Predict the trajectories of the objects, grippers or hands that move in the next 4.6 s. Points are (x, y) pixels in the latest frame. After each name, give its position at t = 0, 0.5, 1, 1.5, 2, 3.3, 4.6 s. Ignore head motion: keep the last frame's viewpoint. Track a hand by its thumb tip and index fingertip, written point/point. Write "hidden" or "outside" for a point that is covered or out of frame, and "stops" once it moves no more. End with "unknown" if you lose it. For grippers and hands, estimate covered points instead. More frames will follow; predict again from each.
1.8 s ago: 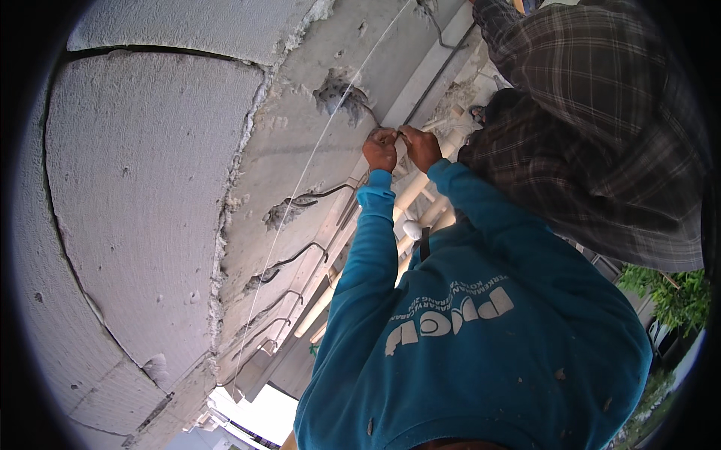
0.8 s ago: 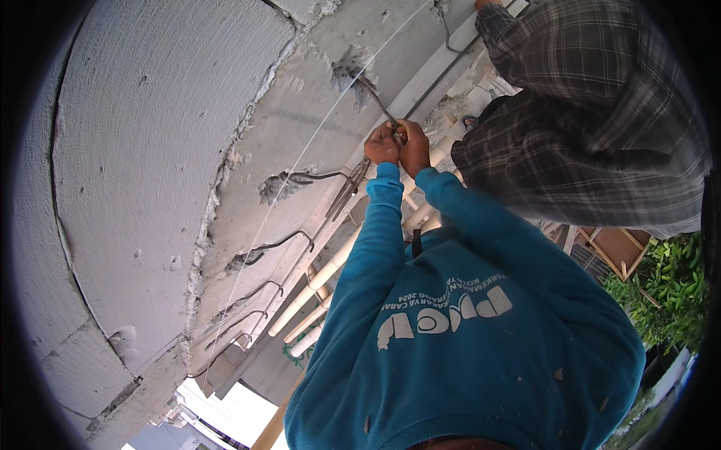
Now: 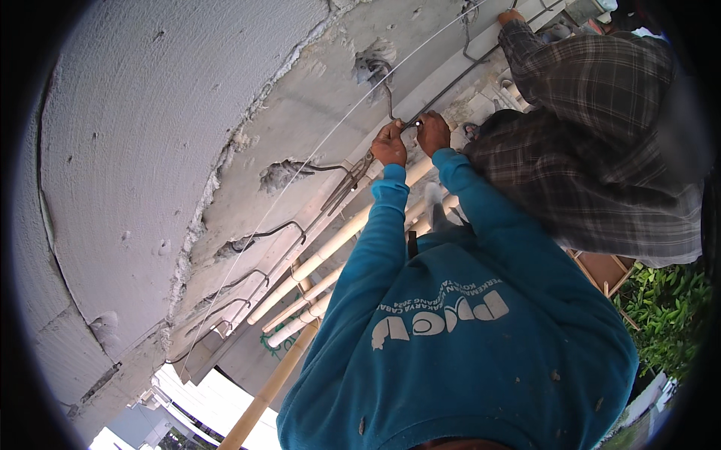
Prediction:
long-handled steel pincers: (345, 186) (345, 186) (345, 186) (345, 186) (345, 186) (348, 182) (421, 259)
left hand: (400, 122)/(399, 123) (409, 132)/(396, 114) (421, 128)/(404, 110) (420, 127)/(405, 112) (418, 129)/(404, 114) (412, 135)/(403, 123) (419, 127)/(415, 118)
right hand: (418, 124)/(420, 121) (420, 125)/(420, 124) (418, 125)/(409, 108) (415, 105)/(412, 101) (430, 108)/(433, 107) (361, 151)/(367, 160) (423, 214)/(420, 204)

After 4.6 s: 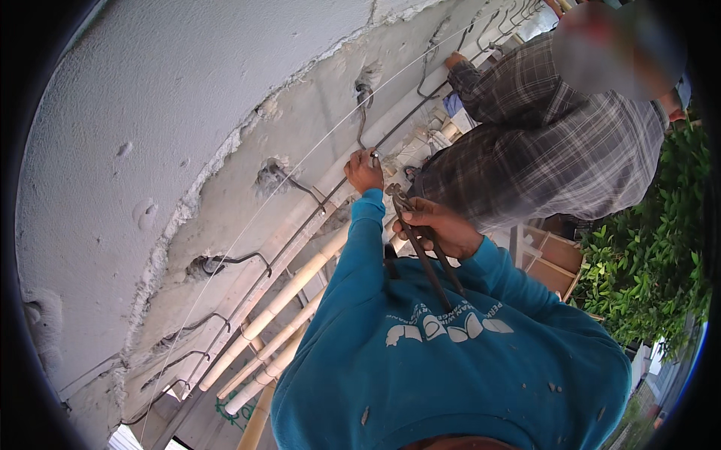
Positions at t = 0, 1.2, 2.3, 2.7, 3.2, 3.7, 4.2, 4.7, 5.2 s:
long-handled steel pincers: (419, 241) (392, 131) (378, 139) (381, 135) (387, 136) (389, 140) (387, 134) (396, 131) (392, 129)
right hand: (408, 209)/(400, 206) (414, 125)/(400, 110) (401, 132)/(394, 119) (405, 123)/(406, 117) (422, 128)/(401, 116) (407, 131)/(425, 129) (415, 129)/(403, 120) (426, 125)/(421, 115) (418, 116)/(416, 100)

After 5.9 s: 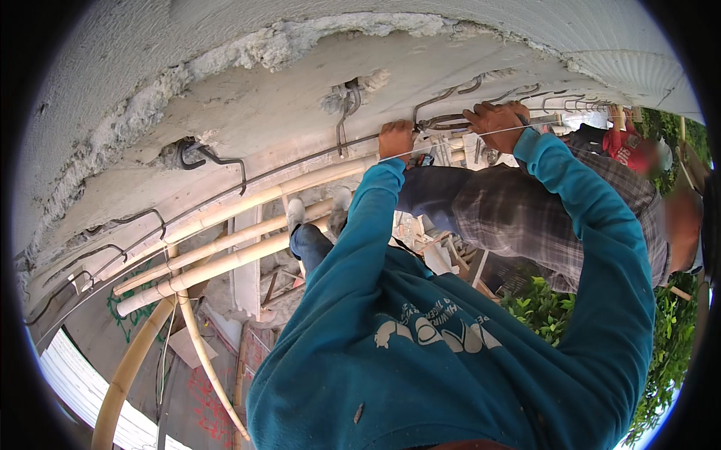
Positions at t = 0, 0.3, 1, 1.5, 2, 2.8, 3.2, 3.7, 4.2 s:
right hand: (474, 135)/(477, 124) (468, 128)/(475, 130) (481, 120)/(473, 107) (473, 126)/(478, 119) (468, 119)/(478, 120) (477, 126)/(470, 112) (472, 124)/(481, 143) (476, 137)/(474, 120) (474, 122)/(485, 148)

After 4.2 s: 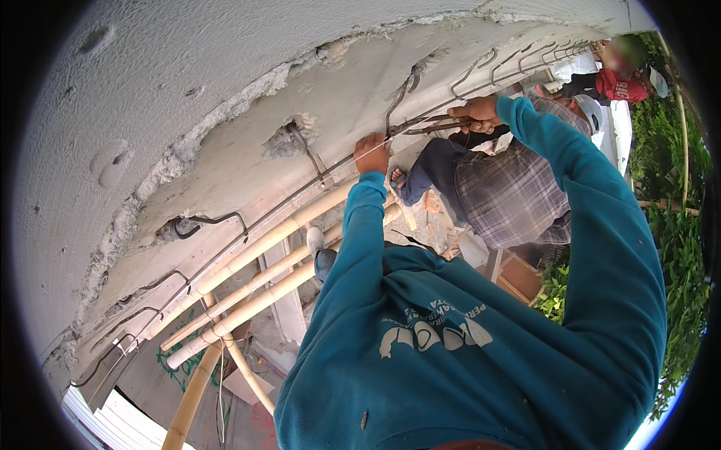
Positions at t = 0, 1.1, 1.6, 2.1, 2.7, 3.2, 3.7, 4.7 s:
long-handled steel pincers: (429, 124) (424, 138) (424, 144) (415, 166) (404, 174) (410, 194) (418, 167) (417, 191)
left hand: (387, 140)/(380, 136) (382, 141)/(374, 137) (383, 146)/(376, 134) (420, 152)/(404, 156) (402, 166)/(390, 175) (352, 121)/(361, 131) (374, 124)/(375, 125) (350, 149)/(351, 152)
right hand: (443, 110)/(463, 132) (449, 158)/(454, 145) (447, 148)/(452, 158) (431, 177)/(422, 180) (415, 200)/(413, 189) (420, 209)/(416, 208) (425, 193)/(425, 190) (420, 209)/(417, 207)

